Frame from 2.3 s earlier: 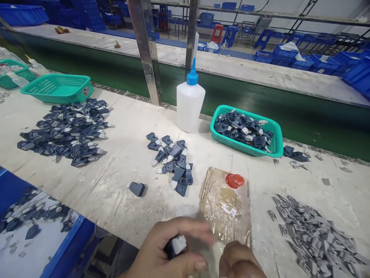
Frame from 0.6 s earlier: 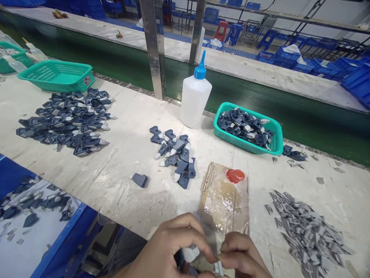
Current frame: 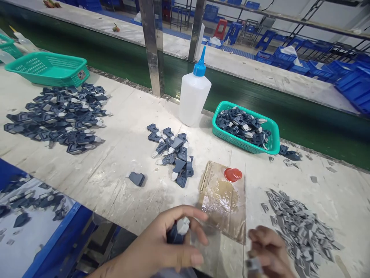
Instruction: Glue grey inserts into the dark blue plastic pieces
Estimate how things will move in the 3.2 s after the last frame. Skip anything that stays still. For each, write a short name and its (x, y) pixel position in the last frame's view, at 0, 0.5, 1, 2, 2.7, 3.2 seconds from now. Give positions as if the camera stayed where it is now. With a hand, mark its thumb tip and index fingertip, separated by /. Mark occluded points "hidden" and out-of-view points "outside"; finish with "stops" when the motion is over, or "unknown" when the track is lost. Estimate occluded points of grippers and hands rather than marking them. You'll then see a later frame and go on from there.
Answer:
dark blue plastic piece with white tip: (179, 231) (147, 216) (134, 223) (133, 220) (157, 226) (175, 218)
small grey insert: hidden (248, 208) (226, 192) (224, 191) (230, 201) (190, 229)
left hand: (207, 264)/(207, 226) (166, 228)/(163, 217) (148, 210)/(150, 200) (141, 209)/(138, 209) (160, 215)/(170, 203) (174, 215)/(177, 202)

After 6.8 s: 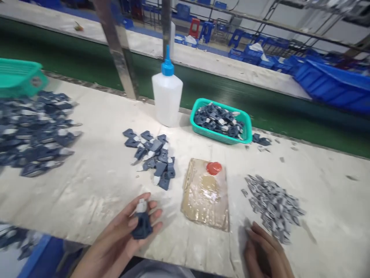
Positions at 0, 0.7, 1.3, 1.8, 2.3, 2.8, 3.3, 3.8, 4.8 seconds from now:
dark blue plastic piece with white tip: (142, 221) (142, 223) (144, 224) (151, 220) (153, 216) (154, 215) (153, 220) (164, 224) (159, 233)
small grey insert: hidden (246, 232) (243, 235) (221, 202) (209, 192) (209, 194) (212, 193) (195, 216) (152, 242)
left hand: (141, 212)/(145, 196) (150, 223)/(145, 197) (154, 223)/(151, 201) (149, 215)/(146, 204) (146, 211)/(150, 199) (146, 212)/(150, 199) (146, 218)/(150, 206) (158, 222)/(161, 216) (152, 231)/(160, 222)
right hand: (245, 247)/(248, 234) (248, 245)/(249, 239) (247, 246)/(249, 239) (225, 207)/(227, 205) (211, 197)/(214, 194) (211, 197)/(214, 195) (215, 198)/(217, 196) (196, 217)/(199, 215) unknown

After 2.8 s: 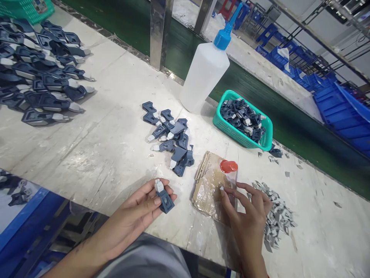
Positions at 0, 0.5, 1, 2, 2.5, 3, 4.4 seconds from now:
dark blue plastic piece with white tip: (164, 197) (164, 201) (176, 208) (175, 215) hidden hidden (84, 108)
dark blue plastic piece with white tip: (179, 169) (179, 169) (179, 169) (179, 169) (179, 169) (179, 169) (173, 179)
small grey insert: (222, 188) (227, 189) (213, 208) (174, 226) hidden hidden hidden
left hand: (163, 193)/(167, 181) (163, 199)/(168, 188) (173, 205)/(177, 201) (175, 215)/(182, 207) unknown
right hand: (224, 192)/(227, 191) (229, 195)/(232, 193) (214, 209)/(218, 208) unknown

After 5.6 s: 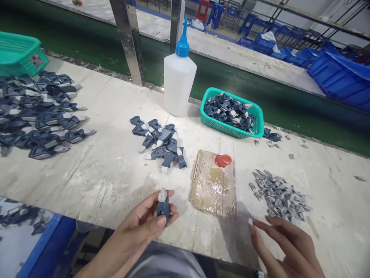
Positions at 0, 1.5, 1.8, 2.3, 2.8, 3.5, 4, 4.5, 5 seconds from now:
dark blue plastic piece with white tip: (163, 208) (150, 200) (157, 209) (155, 209) (169, 216) (166, 218) (133, 192) (103, 168) (74, 145)
small grey insert: hidden (245, 185) (231, 183) (227, 188) (179, 220) (169, 220) hidden hidden hidden
left hand: (168, 211)/(168, 190) (135, 195)/(141, 197) (153, 205)/(151, 202) (151, 210)/(164, 204) (164, 216)/(171, 211) (164, 219)/(171, 214) unknown

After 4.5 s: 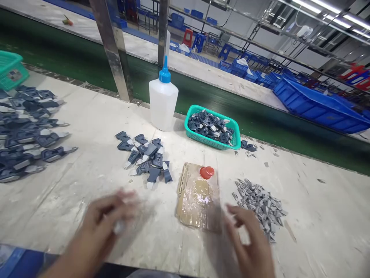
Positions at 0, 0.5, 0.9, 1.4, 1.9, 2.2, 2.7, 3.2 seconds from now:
dark blue plastic piece with white tip: (83, 189) (51, 166) stops
dark blue plastic piece with white tip: (153, 176) (153, 176) (154, 174) (139, 202) (141, 228) (95, 229) (111, 230) (129, 225)
small grey insert: hidden hidden (236, 224) (236, 223) (218, 208) (207, 199) (202, 198) (204, 197)
right hand: (221, 224)/(220, 212) (240, 220)/(240, 208) (241, 243)/(239, 230) (243, 233)/(243, 227) unknown

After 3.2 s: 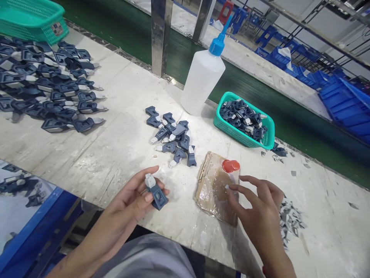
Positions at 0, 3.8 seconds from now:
left hand: (155, 187)/(156, 170) (137, 129)/(139, 120)
right hand: (230, 190)/(232, 189) (259, 229)/(256, 211)

